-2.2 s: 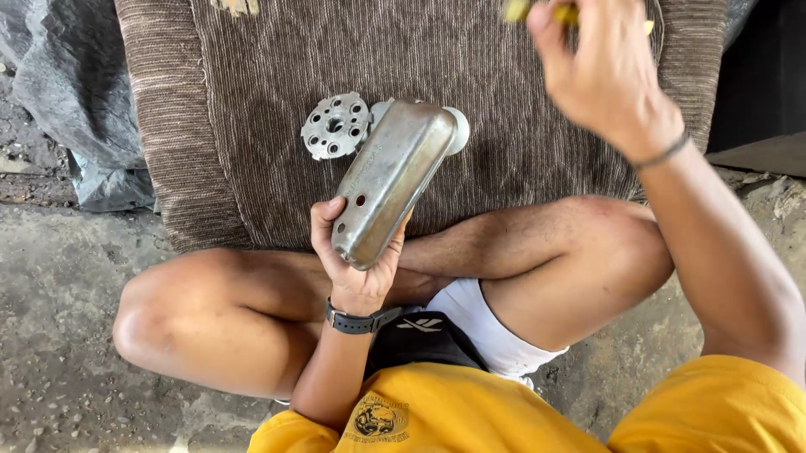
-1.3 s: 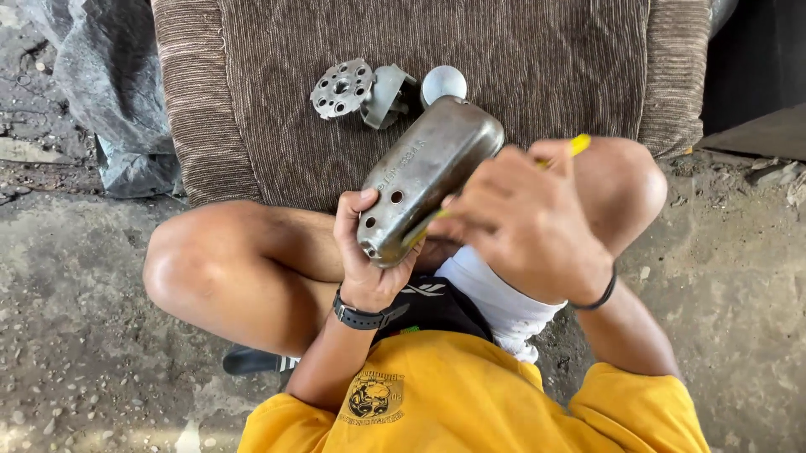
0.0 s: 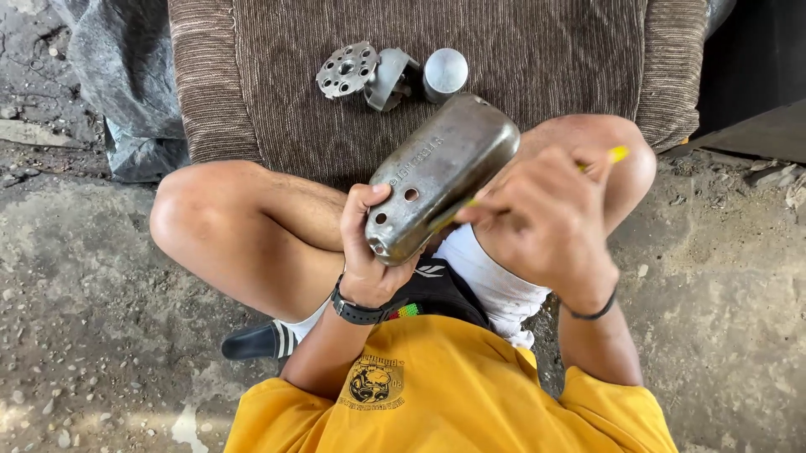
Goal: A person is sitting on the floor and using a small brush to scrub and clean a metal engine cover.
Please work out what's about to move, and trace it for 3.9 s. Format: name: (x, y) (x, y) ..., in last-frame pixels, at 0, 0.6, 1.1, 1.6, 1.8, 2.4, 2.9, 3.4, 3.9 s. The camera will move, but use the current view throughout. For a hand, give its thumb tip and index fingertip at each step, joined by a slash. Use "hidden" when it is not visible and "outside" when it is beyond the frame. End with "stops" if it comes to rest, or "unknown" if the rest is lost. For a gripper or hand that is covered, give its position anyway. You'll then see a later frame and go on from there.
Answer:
metal engine cover: (441, 176) (452, 182) (456, 184) (464, 183) (466, 184) (463, 178) (459, 186) (456, 184) (450, 188)
small yellow brush: (526, 189) (548, 193) (533, 201) (549, 202) (553, 194) (530, 202) (537, 202) stops
left hand: (378, 190)/(414, 165) (386, 195)/(426, 171) (391, 193)/(430, 174) (401, 193)/(434, 172) (404, 193)/(436, 170) (398, 188)/(433, 169) (397, 195)/(431, 175) (394, 198)/(428, 178) (387, 199)/(425, 176)
right hand: (461, 194)/(483, 212) (471, 205)/(500, 220) (464, 215)/(495, 225) (473, 215)/(513, 220) (481, 211)/(516, 216) (453, 222)/(491, 220) (472, 216)/(500, 226) (457, 225)/(492, 222) (464, 214)/(497, 221)

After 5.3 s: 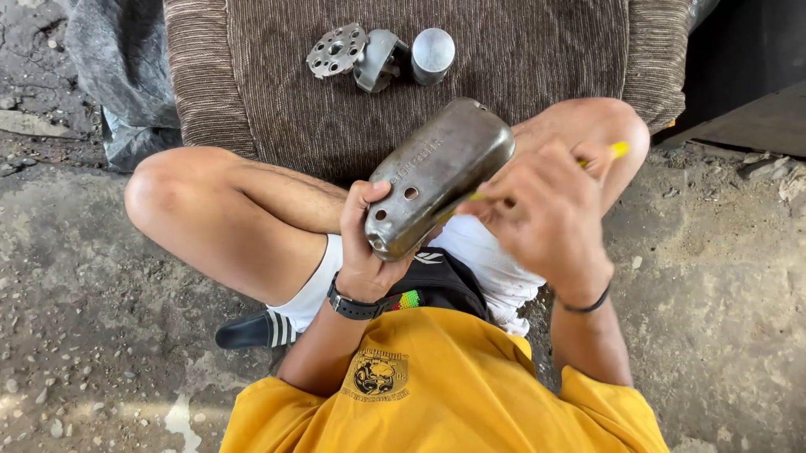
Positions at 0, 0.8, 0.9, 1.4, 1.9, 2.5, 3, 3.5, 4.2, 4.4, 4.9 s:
metal engine cover: (440, 176) (417, 138) (411, 131) (385, 100) (384, 47) (398, 72) (391, 94) (393, 102) (407, 128) stops
small yellow brush: (529, 180) outside outside outside outside (482, 27) (457, 75) (460, 118) (431, 183) (503, 114) (490, 124)
left hand: (379, 189)/(420, 167) (353, 153)/(395, 139) (344, 145)/(381, 132) (326, 108)/(360, 101) (331, 66)/(363, 45) (337, 94)/(374, 71) (328, 120)/(364, 94) (327, 128)/(365, 106) (335, 120)/(378, 124) (344, 130)/(376, 130) (347, 149)/(385, 127)
right hand: (447, 205)/(482, 203) (515, 25)/(534, 11) outside outside (399, 30)/(440, 5) (400, 80)/(444, 65) (381, 132)/(421, 115) (405, 135)/(412, 135) (397, 173)/(405, 187) (438, 129)/(445, 144) (435, 151)/(431, 163)

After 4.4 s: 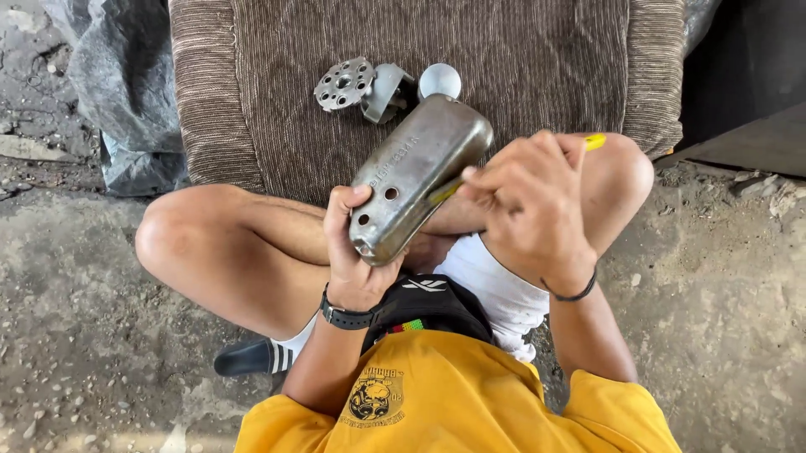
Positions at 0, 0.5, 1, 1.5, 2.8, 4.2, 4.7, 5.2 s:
small yellow brush: (516, 169) (502, 174) (494, 182) (517, 148) (506, 161) (446, 242) (465, 215) (503, 165)
left hand: (361, 178)/(389, 172) (364, 195)/(399, 171) (365, 188)/(395, 166) (363, 187)/(389, 171) (360, 199)/(392, 171) (370, 189)/(401, 187) (369, 198)/(392, 193) (370, 204)/(402, 185)
right hand: (455, 182)/(462, 194) (450, 198)/(447, 211) (444, 195)/(449, 212) (456, 173)/(457, 189) (446, 184)/(451, 194) (417, 220)/(427, 239) (427, 200)/(439, 217) (448, 179)/(458, 190)

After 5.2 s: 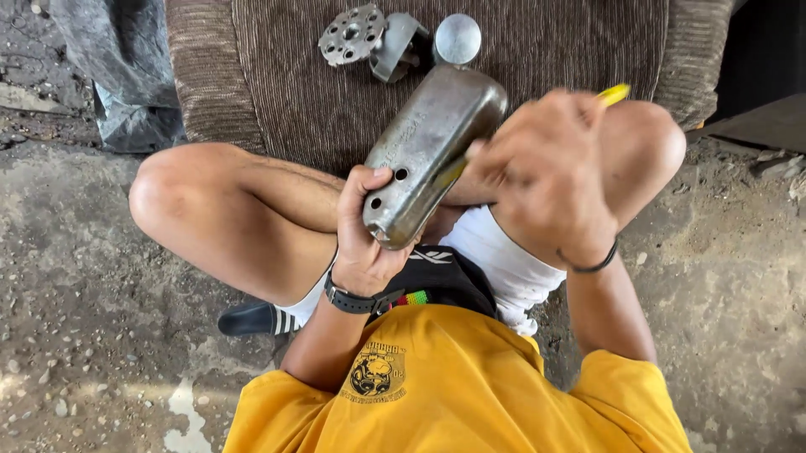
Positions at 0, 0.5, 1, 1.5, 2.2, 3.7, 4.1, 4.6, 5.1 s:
metal engine cover: (433, 154) (433, 150) (429, 153) (423, 143) (423, 149) (435, 144) (440, 138) (426, 131) (427, 147)
small yellow brush: (533, 135) (555, 95) (503, 150) (541, 94) (511, 129) (517, 162) (525, 187) (487, 218) (505, 190)
left hand: (381, 174)/(417, 154) (384, 176)/(412, 155) (380, 173)/(415, 144) (378, 171)/(399, 152) (375, 168)/(403, 143) (385, 166)/(414, 144) (390, 157)/(409, 153) (374, 157)/(395, 153) (377, 162)/(399, 153)
right hand: (469, 149)/(480, 162) (480, 135)/(489, 157) (458, 172)/(456, 188) (472, 132)/(479, 147) (458, 149)/(467, 173) (460, 173)/(467, 186) (482, 180)/(482, 193) (451, 194)/(459, 206) (461, 193)/(465, 199)

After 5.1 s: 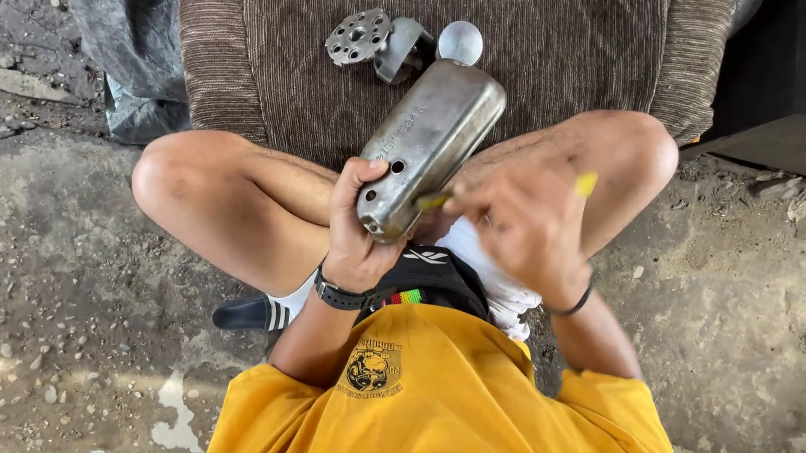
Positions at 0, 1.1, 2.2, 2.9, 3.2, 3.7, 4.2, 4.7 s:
metal engine cover: (431, 148) (448, 158) (439, 149) (447, 162) (442, 162) (446, 168) (445, 164) (430, 175)
small yellow brush: (505, 194) (517, 162) (569, 108) (514, 176) (508, 175) (495, 196) (541, 163) (570, 139)
left hand: (381, 160)/(403, 154) (398, 177)/(440, 142) (392, 168)/(419, 154) (397, 180)/(427, 162) (393, 176)/(421, 157) (397, 176)/(429, 157) (398, 185)/(429, 156) (383, 188)/(410, 168)
right hand: (461, 195)/(465, 201) (471, 174)/(473, 195) (498, 141)/(521, 142) (454, 207)/(473, 202) (466, 200)/(469, 203) (448, 221)/(457, 219) (479, 191)/(483, 199) (492, 169)/(511, 171)

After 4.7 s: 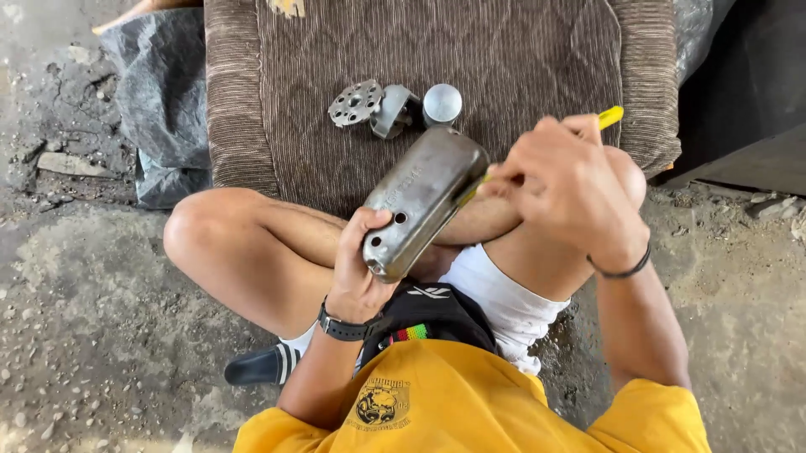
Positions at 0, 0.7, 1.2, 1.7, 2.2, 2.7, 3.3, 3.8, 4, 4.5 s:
metal engine cover: (424, 201) (437, 187) (434, 183) (430, 177) (424, 182) (423, 187) (417, 191) (422, 191) (424, 181) (424, 182)
small yellow brush: (538, 157) (492, 196) (489, 193) (499, 173) (504, 162) (526, 147) (521, 150) (501, 172) (503, 165) (519, 153)
left hand: (383, 214)/(407, 197) (390, 204)/(421, 184) (387, 201)/(416, 182) (386, 202)/(422, 186) (387, 206)/(414, 185) (383, 204)/(406, 181) stops
right hand: (475, 188)/(492, 189) (451, 215)/(460, 220) (442, 213)/(459, 215) (445, 205)/(458, 210) (451, 198)/(463, 200) (468, 173)/(476, 178) (460, 185)/(472, 188) (465, 189)/(473, 193) (454, 199)/(459, 208) (470, 176)/(480, 180)

